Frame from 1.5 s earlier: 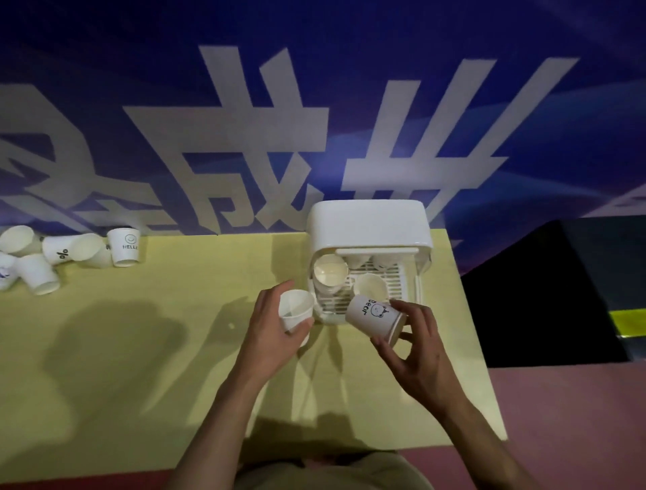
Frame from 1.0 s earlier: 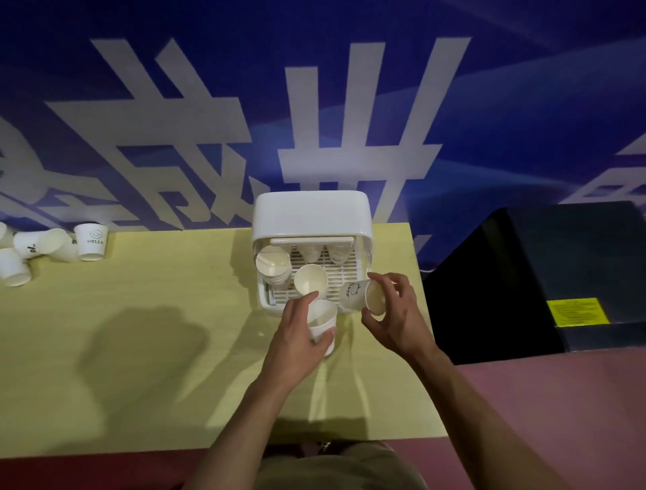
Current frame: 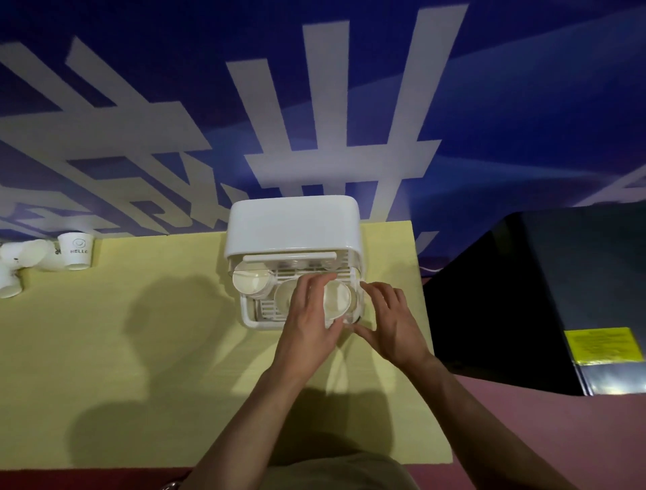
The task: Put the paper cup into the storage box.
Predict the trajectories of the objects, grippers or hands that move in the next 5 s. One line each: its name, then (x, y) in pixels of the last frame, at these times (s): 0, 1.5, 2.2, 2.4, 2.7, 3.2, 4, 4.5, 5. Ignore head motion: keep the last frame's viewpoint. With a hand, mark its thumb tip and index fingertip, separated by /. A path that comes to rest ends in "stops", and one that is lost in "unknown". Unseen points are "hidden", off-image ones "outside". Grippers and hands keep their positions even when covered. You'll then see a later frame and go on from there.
stack of white paper cups: (288, 297) (294, 300) (292, 280) stops
paper cup with HELLO print: (77, 250) (77, 250) (77, 250) (77, 250) (77, 250) (77, 250) (77, 250) (86, 252) (93, 265)
white paper cup: (42, 255) (42, 255) (42, 255) (42, 255) (42, 255) (42, 255) (42, 255) (43, 256) (41, 276)
left hand: (340, 317)/(336, 276) (295, 336)/(280, 298) (287, 320)/(279, 282) (287, 323)/(278, 284) (249, 351)/(241, 312) (74, 361)/(59, 331) outside (40, 268)/(27, 237) (40, 285)/(30, 252)
right hand: (347, 324)/(364, 285) (301, 324)/(310, 277) (296, 299)/(309, 261) (297, 303)/(310, 264) (297, 320)/(309, 279) (94, 330)/(104, 291) (42, 257)/(52, 226) (59, 263)/(74, 249) (56, 275)/(76, 263)

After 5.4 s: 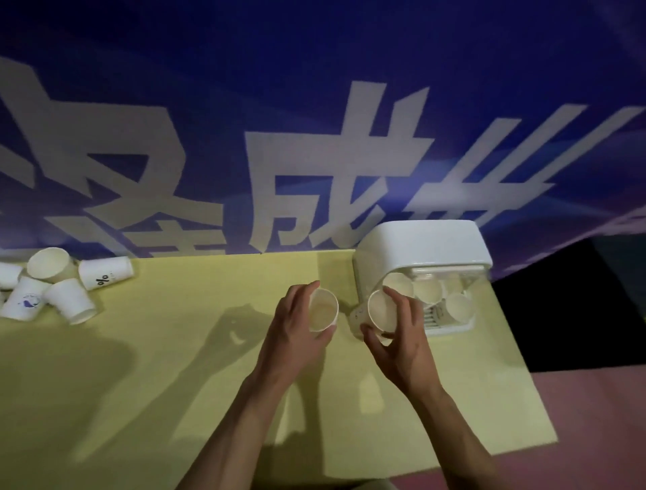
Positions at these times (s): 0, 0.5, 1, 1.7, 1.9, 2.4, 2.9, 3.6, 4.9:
paper cup with HELLO print: (376, 313) (517, 327) (535, 334) (502, 313) (494, 307) (452, 309) (450, 309) (455, 307) (455, 307)
white paper cup: (320, 310) (488, 317) (482, 308) (463, 309) (471, 307) hidden hidden hidden hidden
paper cup with percent sign: (105, 272) (105, 272) (105, 272) (105, 272) (105, 272) (105, 272) (105, 272) (105, 272) (109, 296)
white paper cup: (72, 301) (72, 301) (72, 301) (72, 301) (72, 301) (72, 301) (72, 301) (72, 301) (66, 330)
left hand: (337, 326)/(318, 283) (495, 335)/(497, 292) (483, 327)/(491, 292) (469, 322)/(460, 289) (475, 324)/(470, 289) (471, 337)/(462, 305) (427, 353)/(418, 321) (91, 353)/(57, 335) (65, 335)/(34, 309)
right hand: (364, 328)/(386, 291) (533, 345)/(554, 313) (555, 347)/(574, 318) (523, 324)/(536, 294) (517, 315)/(526, 286) (464, 322)/(469, 291) (454, 326)/(465, 292) (176, 343)/(181, 302) (108, 306)/(92, 281)

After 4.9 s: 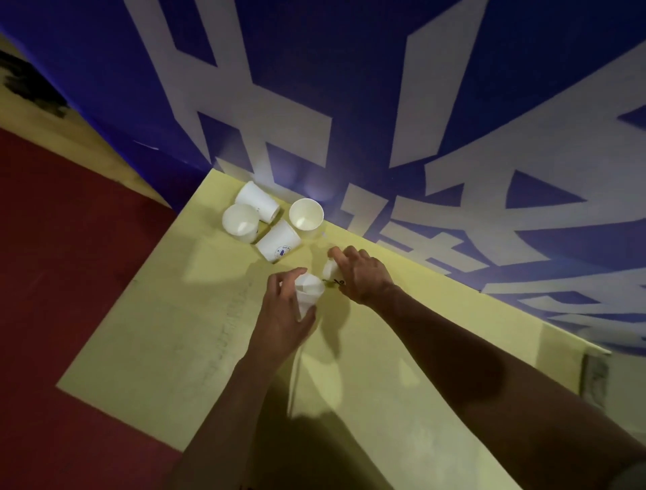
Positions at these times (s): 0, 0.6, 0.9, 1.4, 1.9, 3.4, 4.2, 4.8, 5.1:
paper cup with percent sign: (334, 270) (507, 377) outside outside outside outside stops
white paper cup: (307, 294) (439, 357) (595, 461) outside outside hidden hidden hidden hidden
paper cup with blue logo: (278, 241) (278, 241) (278, 241) (278, 241) (278, 241) (278, 241) (278, 241) (278, 241) (291, 244)
left hand: (317, 308)/(304, 271) (450, 388)/(453, 335) outside/(629, 442) outside outside outside outside/(563, 462) (295, 297)/(274, 260) (305, 269)/(280, 234)
right hand: (337, 283)/(333, 251) (494, 402)/(532, 353) outside outside outside outside outside (380, 336)/(389, 298) (366, 312)/(373, 274)

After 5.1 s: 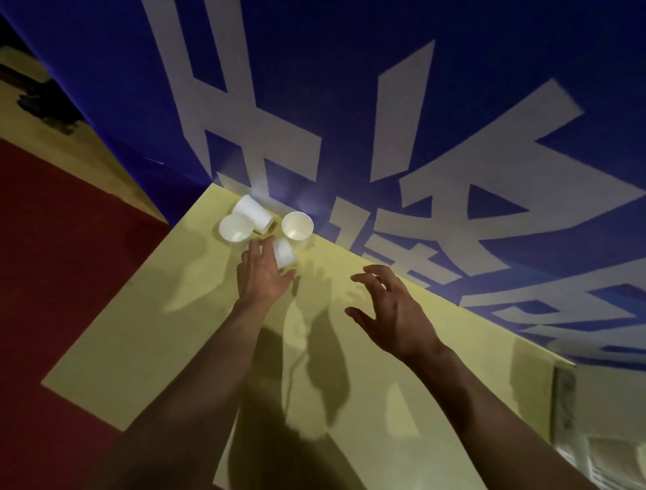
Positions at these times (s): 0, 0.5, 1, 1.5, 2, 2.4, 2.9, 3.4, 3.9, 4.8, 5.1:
paper cup with blue logo: (282, 254) (275, 272) (261, 314) (397, 332) outside outside outside outside hidden hidden hidden
paper cup with percent sign: (297, 227) (297, 227) (300, 235) (480, 353) outside outside outside outside outside outside outside
left hand: (294, 275)/(272, 242) (286, 277)/(258, 250) (280, 321)/(248, 289) (425, 365)/(408, 304) outside outside outside outside outside outside/(555, 471) (359, 401)/(343, 361)
right hand: (348, 313)/(356, 278) (305, 256)/(308, 217) (290, 245)/(287, 225) (485, 371)/(502, 335) outside outside outside outside outside outside (426, 431)/(429, 389)

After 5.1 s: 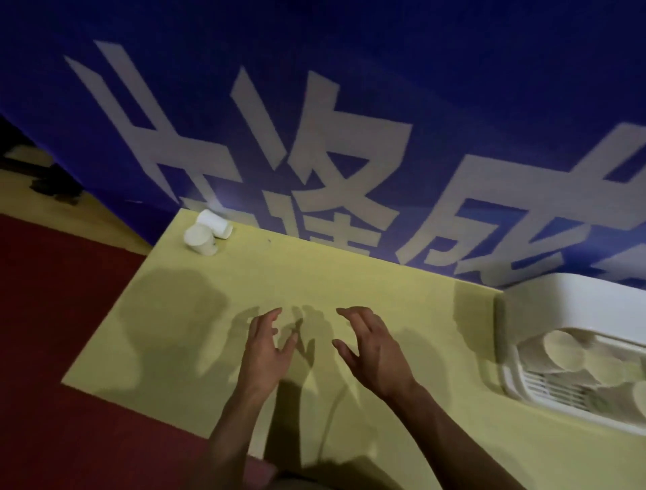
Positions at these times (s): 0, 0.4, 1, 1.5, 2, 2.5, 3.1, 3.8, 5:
white paper cup: (200, 239) (200, 239) (202, 240) (176, 278) (174, 293) (285, 289) (618, 405) outside hidden
white paper cup with black print: (215, 224) (215, 224) (215, 224) (211, 221) (223, 229) (343, 284) outside outside outside
left hand: (295, 336)/(280, 310) (210, 257)/(182, 237) (207, 242)/(188, 228) (182, 272)/(158, 260) (180, 291)/(153, 273) (294, 299)/(278, 265) outside outside outside
right hand: (336, 339)/(339, 311) (279, 302)/(284, 273) (238, 248)/(241, 223) (203, 232)/(188, 207) (207, 240)/(213, 225) (328, 294)/(344, 256) outside outside outside

